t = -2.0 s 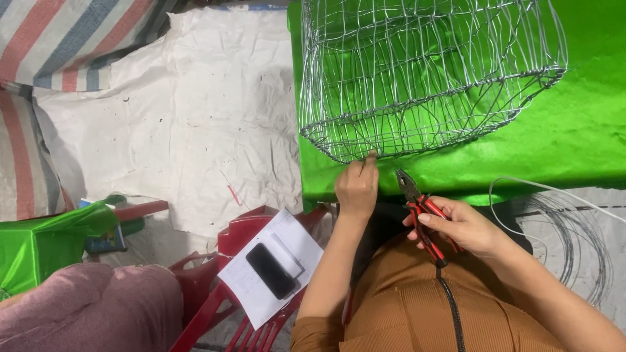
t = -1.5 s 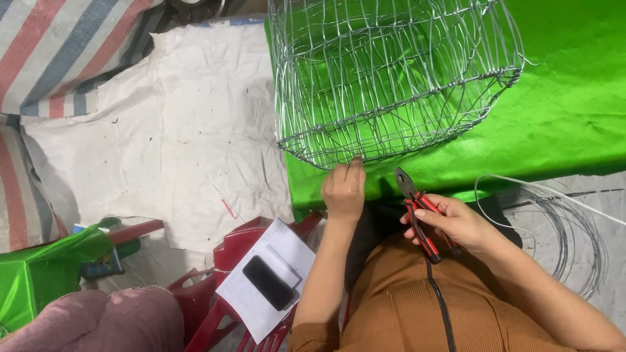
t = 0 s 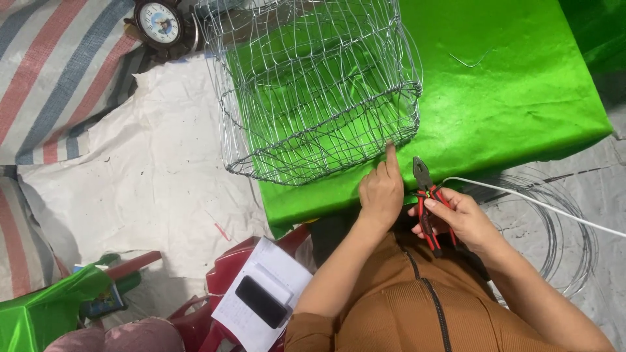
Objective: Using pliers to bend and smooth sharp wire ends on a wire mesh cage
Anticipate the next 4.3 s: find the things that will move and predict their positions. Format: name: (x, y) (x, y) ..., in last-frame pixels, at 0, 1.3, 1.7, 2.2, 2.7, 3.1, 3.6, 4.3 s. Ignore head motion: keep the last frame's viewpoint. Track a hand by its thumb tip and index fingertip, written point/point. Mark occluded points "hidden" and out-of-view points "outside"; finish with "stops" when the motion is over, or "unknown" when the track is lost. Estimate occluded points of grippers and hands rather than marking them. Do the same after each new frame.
red and black pliers: (429, 198) (428, 198) (420, 194) (412, 186) stops
left hand: (387, 166)/(389, 140) (377, 171)/(374, 150) (375, 165)/(378, 144) (375, 154)/(375, 157) (377, 157)/(376, 158) (380, 161)/(377, 156) stops
right hand: (426, 200)/(423, 204) (426, 201)/(422, 204) (423, 196)/(416, 199) (416, 187)/(412, 190) stops

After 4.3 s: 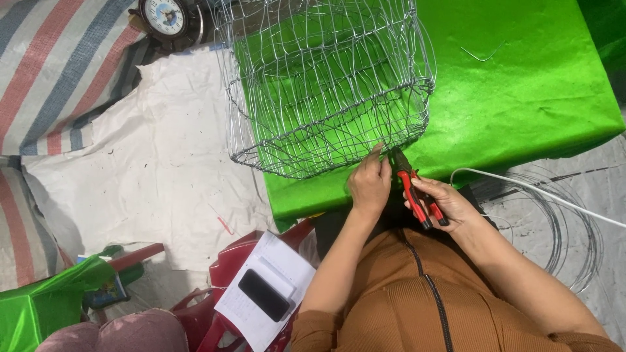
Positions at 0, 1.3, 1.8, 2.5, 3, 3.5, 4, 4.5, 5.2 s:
wire mesh cage: (324, 80) (324, 79) (334, 83) (344, 85) (333, 84) stops
red and black pliers: (412, 181) (418, 182) (420, 181) (419, 185) (439, 175) (450, 138) (450, 133) stops
left hand: (385, 156)/(380, 151) (374, 160)/(373, 150) (376, 162)/(379, 151) (389, 159)/(383, 149) (390, 160)/(379, 150) (387, 161)/(374, 147) (387, 163)/(372, 140) (393, 165)/(376, 143) (395, 158)/(392, 169)
right hand: (418, 183)/(412, 182) (418, 183)/(417, 185) (419, 180)/(419, 184) (420, 183)/(422, 185) (434, 182)/(438, 179) (443, 168)/(457, 143) (455, 164)/(467, 137) (427, 178)/(435, 155) (405, 156)/(398, 152)

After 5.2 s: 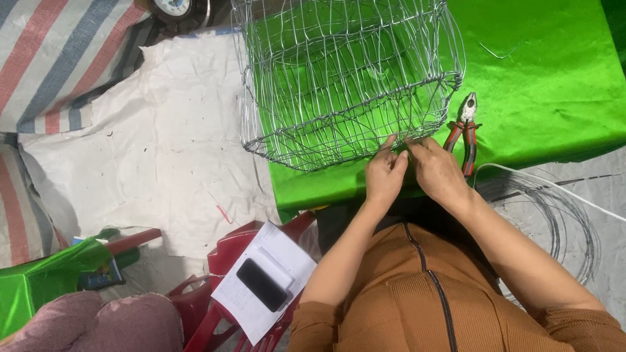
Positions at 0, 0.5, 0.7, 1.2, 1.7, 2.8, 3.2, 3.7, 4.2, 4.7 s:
wire mesh cage: (346, 75) (347, 77) (348, 77) (352, 78) (354, 79) (349, 76) (345, 77) (349, 78) (355, 79) (361, 78)
left hand: (404, 156)/(401, 167) (398, 149)/(401, 161) (398, 147)/(399, 158) (398, 148)/(397, 155) (398, 148)/(398, 155) (396, 151)/(392, 160) (396, 158)/(388, 145) (383, 162)/(389, 158) (380, 164)/(390, 155) (377, 163)/(385, 173)
right hand: (415, 154)/(408, 150) (417, 156)/(406, 149) (415, 157)/(406, 150) (417, 160)/(406, 150) (427, 157)/(422, 148) (414, 162)/(412, 149) (413, 162)/(411, 147) (408, 172)/(395, 149) (409, 179)/(399, 148) (401, 157)/(398, 160)

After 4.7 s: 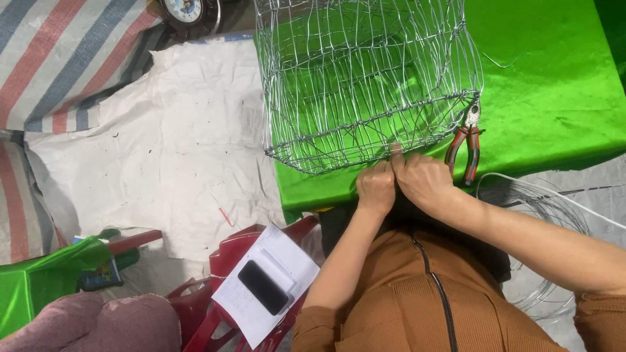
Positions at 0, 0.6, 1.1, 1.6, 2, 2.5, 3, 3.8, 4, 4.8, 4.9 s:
left hand: (382, 165)/(389, 175) (384, 155)/(391, 172) (390, 154)/(394, 166) (393, 154)/(396, 163) stops
right hand: (407, 159)/(403, 163) (412, 160)/(410, 163) (406, 160)/(405, 166) (415, 166)/(411, 164) (417, 170)/(412, 159) (421, 165)/(420, 167) (414, 166)/(415, 155) (409, 157)/(412, 154) (409, 154)/(412, 153) stops

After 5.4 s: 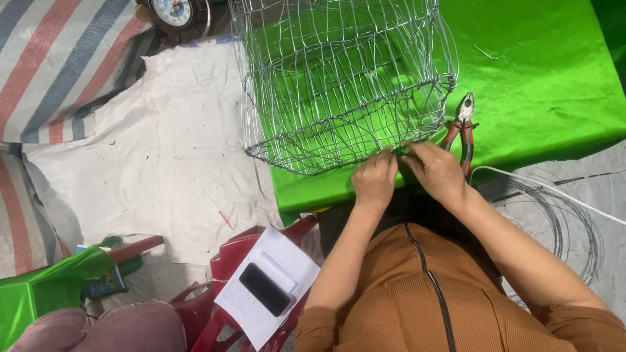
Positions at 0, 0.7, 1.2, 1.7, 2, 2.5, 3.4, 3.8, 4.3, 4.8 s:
wire mesh cage: (344, 78) (342, 75) (341, 75) (341, 75) (343, 75) (344, 76) (340, 80) (346, 78) (325, 81) (316, 74)
left hand: (391, 153)/(388, 154) (398, 150)/(401, 153) (402, 149)/(399, 153) (400, 148)/(399, 154) (399, 148)/(398, 153) (399, 148)/(400, 153) (335, 191)/(331, 185) (301, 174)/(263, 163) (283, 163)/(246, 146) (258, 149)/(219, 126)
right hand: (404, 156)/(405, 146) (447, 146)/(454, 135) (414, 160)/(405, 149) (408, 162)/(402, 147) (408, 163)/(401, 146) (407, 163)/(401, 148) (432, 150)/(454, 127) (409, 154)/(444, 103) (400, 150)/(431, 92) (407, 113)/(428, 47)

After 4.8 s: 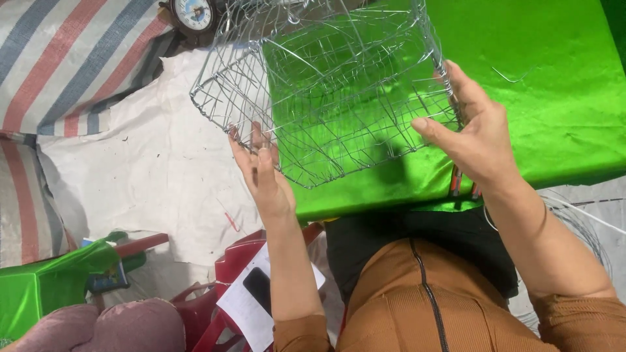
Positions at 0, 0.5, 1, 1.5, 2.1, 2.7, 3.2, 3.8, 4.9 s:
wire mesh cage: (331, 83) (335, 85) (342, 81) (345, 75) (351, 78) (361, 85) (361, 85) (360, 88) (360, 83)
left hand: (269, 152)/(233, 128) (272, 140)/(234, 116) (283, 129)/(240, 108) (282, 135)/(243, 116) (292, 162)/(256, 137) (308, 164)/(268, 147) (318, 179)/(274, 168) (353, 140)/(342, 123) (354, 132)/(351, 118)
right hand: (417, 126)/(440, 64) (426, 109)/(456, 48) (442, 101)/(470, 46) (453, 108)/(468, 73) (459, 104)/(455, 98) (454, 124)/(449, 116) (444, 141)/(459, 120) (377, 163)/(369, 148) (405, 149)/(399, 126)

